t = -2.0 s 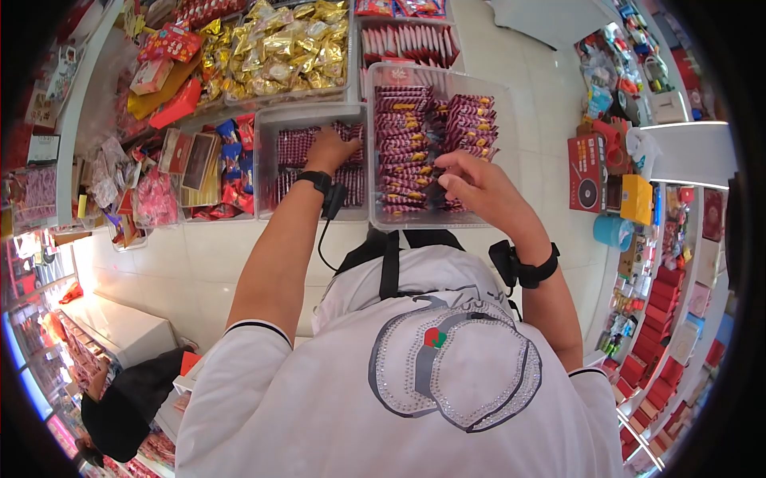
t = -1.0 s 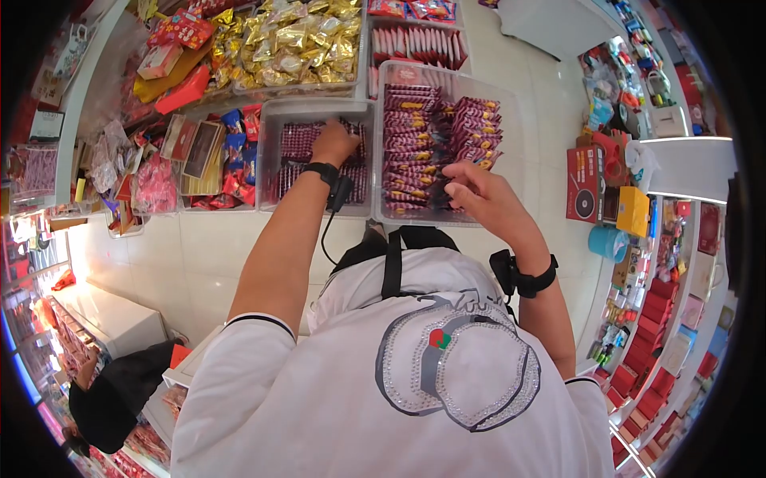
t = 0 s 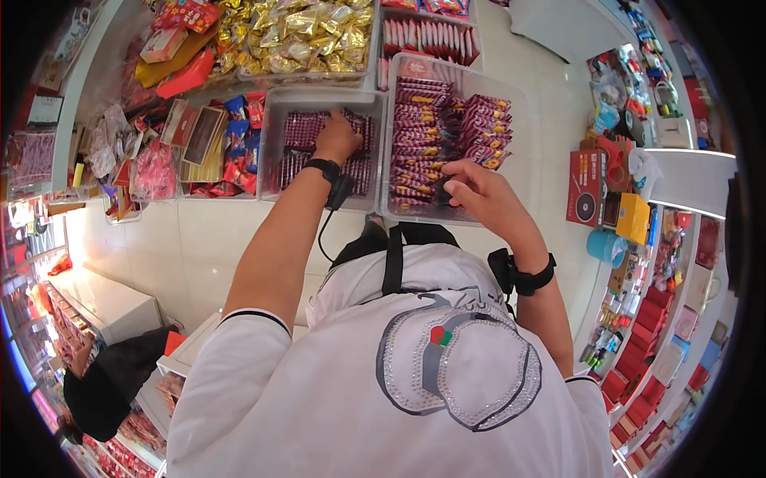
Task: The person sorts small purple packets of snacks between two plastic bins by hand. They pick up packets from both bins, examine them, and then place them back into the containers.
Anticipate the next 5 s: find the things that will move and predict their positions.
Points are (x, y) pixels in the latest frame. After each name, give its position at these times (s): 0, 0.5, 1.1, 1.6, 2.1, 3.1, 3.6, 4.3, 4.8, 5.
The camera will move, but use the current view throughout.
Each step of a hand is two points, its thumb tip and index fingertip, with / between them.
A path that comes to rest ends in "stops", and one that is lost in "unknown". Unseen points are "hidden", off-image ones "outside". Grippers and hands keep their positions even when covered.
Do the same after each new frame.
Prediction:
purple Costa snack packet: hidden (335, 134) (383, 138) (415, 164) (474, 89) (423, 108) stops
purple Costa snack packet: hidden hidden hidden (377, 155) (340, 150) (332, 166) (333, 160) (337, 156) stops
left hand: (358, 138)/(336, 114) (349, 134)/(340, 122) (402, 152)/(379, 114) (399, 156)/(392, 128) (354, 145)/(351, 133) (343, 159)/(339, 148) (346, 155)/(340, 145) (350, 153)/(346, 140) (354, 153)/(350, 143) (356, 153)/(353, 145)
right hand: (451, 188)/(445, 173) (445, 175)/(440, 166) (399, 133)/(397, 107) (422, 159)/(420, 135) (483, 93)/(482, 77) (436, 108)/(441, 97) (438, 106)/(441, 95) (436, 101)/(439, 83) (424, 101)/(433, 89) (423, 100)/(435, 89)

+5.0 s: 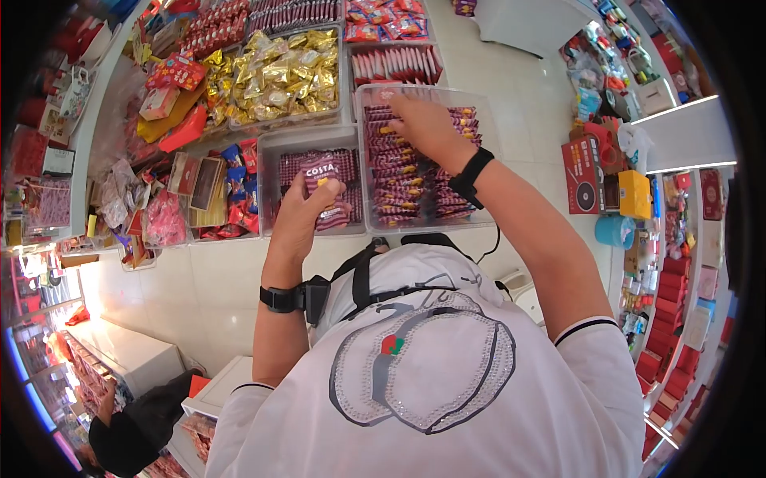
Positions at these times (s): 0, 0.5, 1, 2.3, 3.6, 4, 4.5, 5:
purple Costa snack packet: (323, 186) (346, 182) (367, 177) (394, 131) (389, 131) (388, 132) hidden hidden
purple Costa snack packet: hidden hidden (338, 177) (313, 186) (311, 189) (314, 190) (337, 179) (352, 184)
left hand: (332, 179)/(331, 174) (331, 165)/(350, 156) (341, 167)/(347, 156) (331, 183)/(324, 171) (330, 187)/(324, 177) (329, 187)/(325, 177) (342, 181)/(342, 165) (362, 188)/(351, 164)
right hand: (391, 123)/(399, 111) (361, 152)/(363, 146) (356, 150)/(354, 137) (406, 122)/(409, 116) (399, 126)/(400, 115) (399, 130)/(391, 101) (374, 147)/(372, 137) (354, 163)/(359, 156)

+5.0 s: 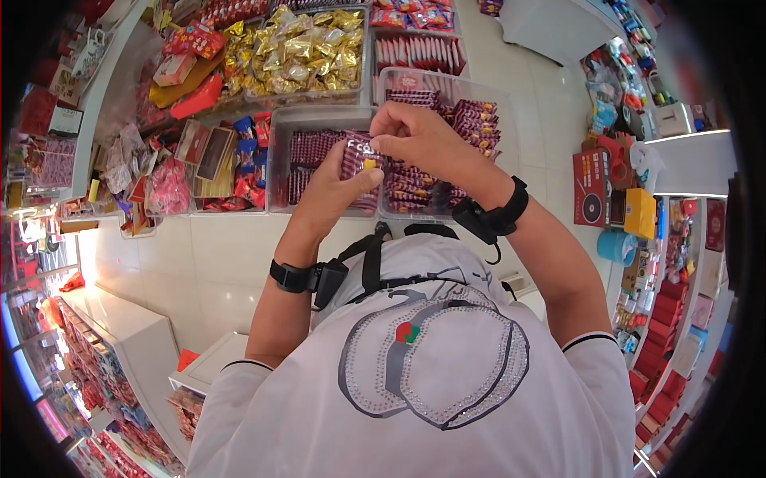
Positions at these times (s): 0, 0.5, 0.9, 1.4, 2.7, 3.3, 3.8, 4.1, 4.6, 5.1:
purple Costa snack packet: (369, 164) (387, 162) (411, 136) (409, 124) (408, 120) hidden hidden hidden hidden hidden
purple Costa snack packet: hidden (348, 152) (336, 151) (331, 158) (336, 158) (368, 153) (389, 163) (413, 146) (410, 125) (409, 133)
purple Costa snack packet: hidden hidden hidden hidden hidden hidden (358, 154) (339, 151) (328, 158) (329, 161)
left hand: (380, 168)/(369, 144) (367, 156)/(357, 139) (346, 147)/(347, 144) (338, 152)/(340, 151) (336, 152)/(344, 145) (368, 158)/(361, 138) (369, 157)/(364, 134) (339, 141)/(344, 132) (327, 148)/(332, 144) (327, 151)/(332, 149)
right hand: (374, 143)/(379, 135) (410, 151)/(401, 142) (430, 137)/(431, 130) (427, 117)/(428, 111) (431, 113)/(438, 104) (376, 133)/(372, 125) (399, 149)/(394, 141) (423, 136)/(416, 131) (424, 126)/(427, 115) (425, 132)/(425, 122)

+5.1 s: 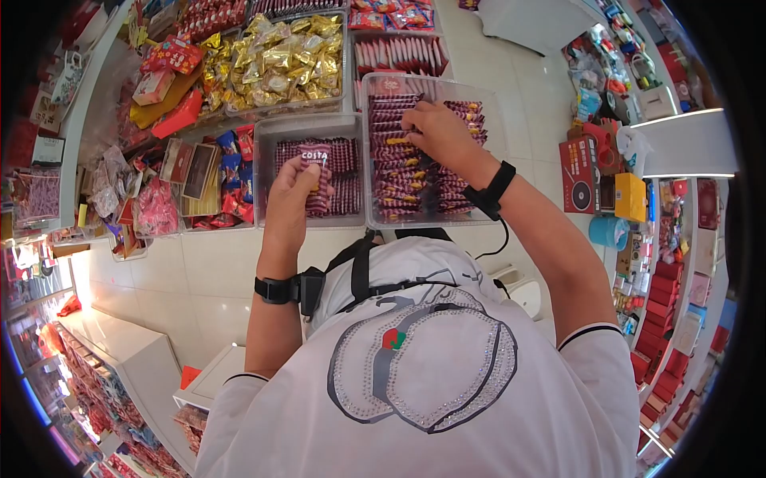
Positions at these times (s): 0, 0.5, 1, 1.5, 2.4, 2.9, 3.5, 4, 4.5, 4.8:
purple Costa snack packet: (315, 174) (319, 177) (324, 181) (324, 180) (364, 166) (388, 137) (397, 140) stops
left hand: (312, 164)/(317, 162) (318, 164)/(322, 164) (322, 168)/(326, 165) (322, 169)/(328, 166) (358, 170)/(355, 144) (359, 142)/(359, 132) unknown
right hand: (411, 137)/(410, 127) (411, 134)/(410, 124) (411, 130)/(408, 119) (410, 131)/(407, 116) (371, 152)/(369, 141) (406, 131)/(404, 119) (415, 136)/(411, 128) (413, 136)/(409, 126) (410, 133)/(412, 122) (418, 140)/(429, 136)

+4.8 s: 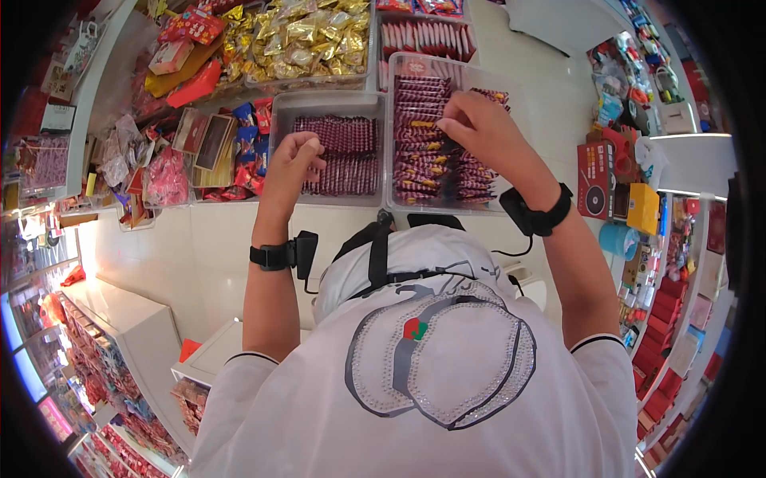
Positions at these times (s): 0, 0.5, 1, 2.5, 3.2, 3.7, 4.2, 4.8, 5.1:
left hand: (315, 139)/(318, 138) (313, 136)/(306, 135) (360, 136)/(354, 114) (377, 126)/(367, 127) (377, 133)/(373, 121) (378, 135)/(375, 121) (376, 147)/(377, 126) (375, 134)/(368, 119) (376, 139)/(369, 119)
right hand: (444, 123)/(456, 120) (469, 151)/(474, 151) (478, 153)/(481, 154) unknown

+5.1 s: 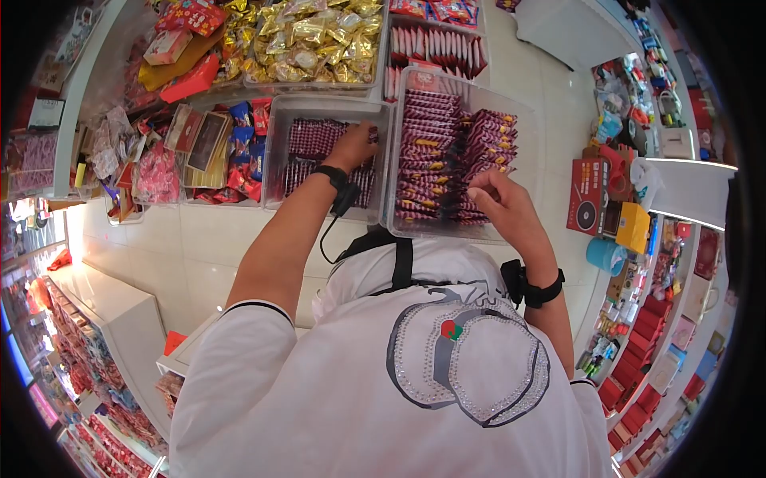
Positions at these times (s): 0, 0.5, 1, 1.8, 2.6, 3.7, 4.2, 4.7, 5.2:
purple Costa snack packet: hidden hidden (358, 144) hidden hidden hidden (356, 141) (433, 161) (453, 153)
left hand: (375, 148)/(370, 126) (375, 144)/(369, 124) (338, 138)/(328, 115) (377, 151)/(369, 152) (371, 145)/(370, 131) (372, 141)/(371, 135) (350, 130)/(345, 114) (434, 141)/(427, 109) (432, 159)/(425, 141)
right hand: (473, 193)/(476, 190) (475, 199)/(477, 196) (479, 201)/(482, 199) (482, 200)/(485, 197) (481, 203)/(484, 201) (479, 201)/(482, 198) (492, 191)/(495, 189) (448, 153)/(439, 128) (475, 152)/(473, 139)

